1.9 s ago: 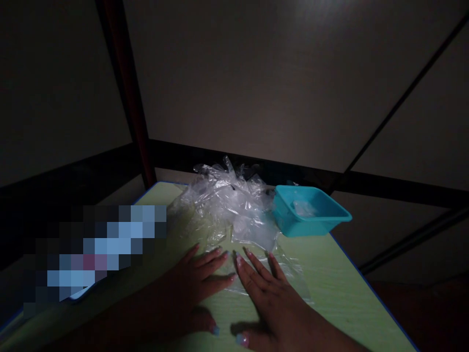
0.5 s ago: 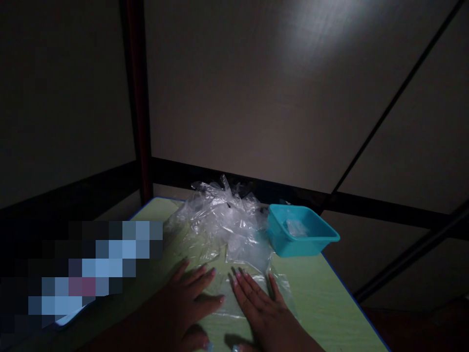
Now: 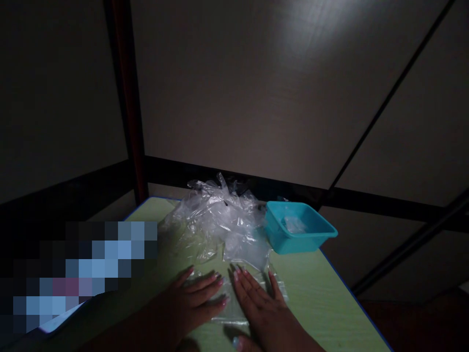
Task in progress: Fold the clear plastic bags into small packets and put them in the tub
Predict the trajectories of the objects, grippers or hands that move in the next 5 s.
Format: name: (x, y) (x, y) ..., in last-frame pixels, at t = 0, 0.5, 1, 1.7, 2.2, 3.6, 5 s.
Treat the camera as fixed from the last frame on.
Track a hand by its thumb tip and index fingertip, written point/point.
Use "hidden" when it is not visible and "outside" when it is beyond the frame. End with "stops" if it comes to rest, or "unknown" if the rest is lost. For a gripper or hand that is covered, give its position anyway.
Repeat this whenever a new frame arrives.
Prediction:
clear plastic bag: (224, 299) (223, 300) (224, 298) (225, 298) (223, 297) (222, 294) (226, 312)
left hand: outside/(233, 304) outside/(229, 316) outside/(226, 313) outside/(233, 316) outside/(218, 316) outside/(191, 280) (204, 342)/(222, 293)
right hand: (238, 344)/(235, 280) (239, 343)/(233, 282) (244, 340)/(241, 281) (240, 312)/(237, 269) (238, 316)/(235, 271) (243, 316)/(240, 272) (260, 299)/(252, 276)

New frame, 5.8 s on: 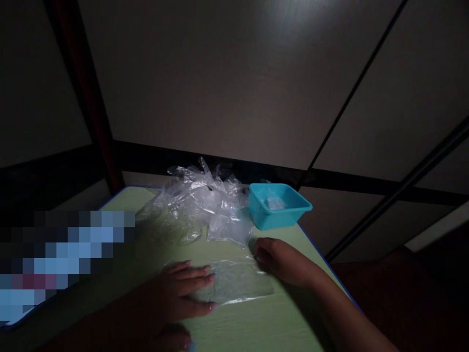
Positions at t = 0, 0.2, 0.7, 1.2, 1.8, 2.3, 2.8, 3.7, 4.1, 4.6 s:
left hand: outside/(217, 311) (190, 350)/(219, 305) outside/(217, 298) (193, 330)/(214, 273) (198, 327)/(216, 278) (198, 328)/(216, 280) (193, 344)/(219, 290) (194, 346)/(218, 286) (194, 344)/(217, 282) (194, 337)/(216, 275)
right hand: (263, 258)/(258, 262) (262, 263)/(259, 260) (267, 252)/(263, 258) (259, 258)/(254, 256) (264, 257)/(258, 258) (255, 254)/(261, 259) (254, 255)/(259, 259) (255, 250)/(256, 249) (237, 348)/(223, 276) (241, 314)/(223, 289)

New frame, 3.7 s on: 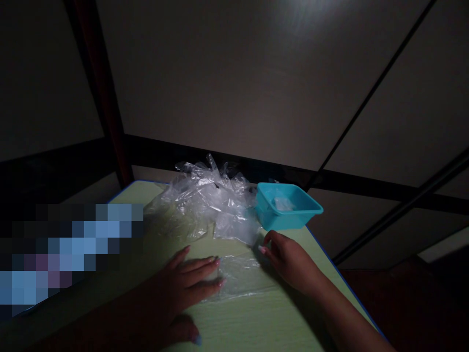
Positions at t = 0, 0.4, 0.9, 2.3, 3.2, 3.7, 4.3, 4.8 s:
clear plastic bag: (221, 279) (221, 275) (223, 278) (222, 279) (219, 278) (211, 279) (196, 281) (205, 274)
left hand: (199, 344)/(225, 285) (200, 342)/(224, 281) (200, 335)/(222, 274) (199, 334)/(225, 285) outside/(228, 300) outside/(226, 300) (183, 246)/(198, 237) (207, 304)/(214, 251)
right hand: (263, 250)/(263, 250) (243, 349)/(230, 275) (247, 315)/(229, 288) (241, 325)/(225, 295) (232, 350)/(223, 282) (263, 341)/(272, 284) (199, 288)/(207, 242) (202, 285)/(208, 242)

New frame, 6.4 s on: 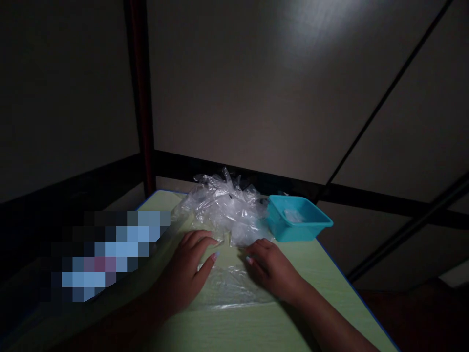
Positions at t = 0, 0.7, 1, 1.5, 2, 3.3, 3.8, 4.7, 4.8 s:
clear plastic bag: (227, 286) (228, 286) (229, 290) (237, 289) (229, 289) (230, 289) (233, 288) stops
left hand: (212, 254)/(220, 246) (219, 266)/(222, 273) (218, 267)/(218, 274) (220, 277)/(223, 271) (203, 249)/(202, 245) (209, 261)/(200, 267) (228, 334)/(248, 302) (230, 351)/(248, 307) outside/(250, 311)
right hand: (252, 260)/(246, 259) (251, 267)/(246, 263) (250, 272)/(247, 269) (280, 264)/(273, 258) (265, 273)/(259, 266) (273, 253)/(262, 249) (270, 264)/(263, 265) unknown

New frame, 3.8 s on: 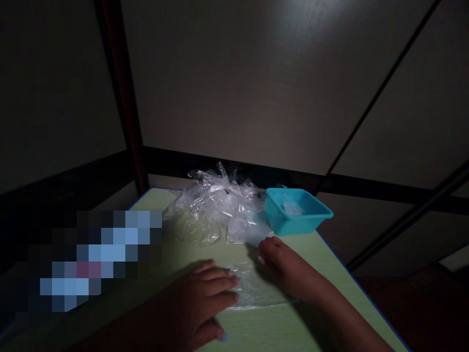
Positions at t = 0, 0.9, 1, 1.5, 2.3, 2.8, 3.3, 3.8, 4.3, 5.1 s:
clear plastic bag: (229, 286) (232, 287) (232, 288) (236, 292) stops
left hand: (223, 336)/(244, 302) outside/(244, 307) outside/(247, 311) (227, 345)/(243, 315) (226, 332)/(242, 314) (226, 344)/(244, 315) (228, 345)/(244, 314) outside/(244, 313) outside/(244, 314) outside/(244, 311)

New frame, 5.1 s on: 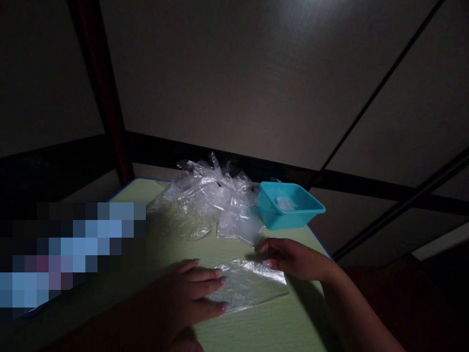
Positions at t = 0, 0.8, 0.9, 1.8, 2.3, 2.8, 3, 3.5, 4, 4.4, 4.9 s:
clear plastic bag: (227, 287) (228, 287) (228, 285) (227, 283) (212, 278) (208, 277) (209, 279) (210, 282) (205, 285) (206, 293) (206, 296)
left hand: outside/(232, 309) (206, 351)/(229, 303) (206, 351)/(229, 304) (216, 350)/(233, 311) outside/(235, 305) outside/(231, 305) outside/(233, 306) (206, 346)/(233, 308) (192, 235)/(191, 233) (195, 268)/(200, 247) (195, 286)/(199, 245)
right hand: (264, 265)/(259, 257) (276, 273)/(281, 270) (275, 270)/(280, 268) (247, 259)/(249, 261) (242, 247)/(236, 262) (231, 259)/(228, 253) (232, 262)/(228, 257) (230, 275)/(236, 273) (227, 278)/(235, 277) (227, 289)/(223, 267) (229, 295)/(221, 269)

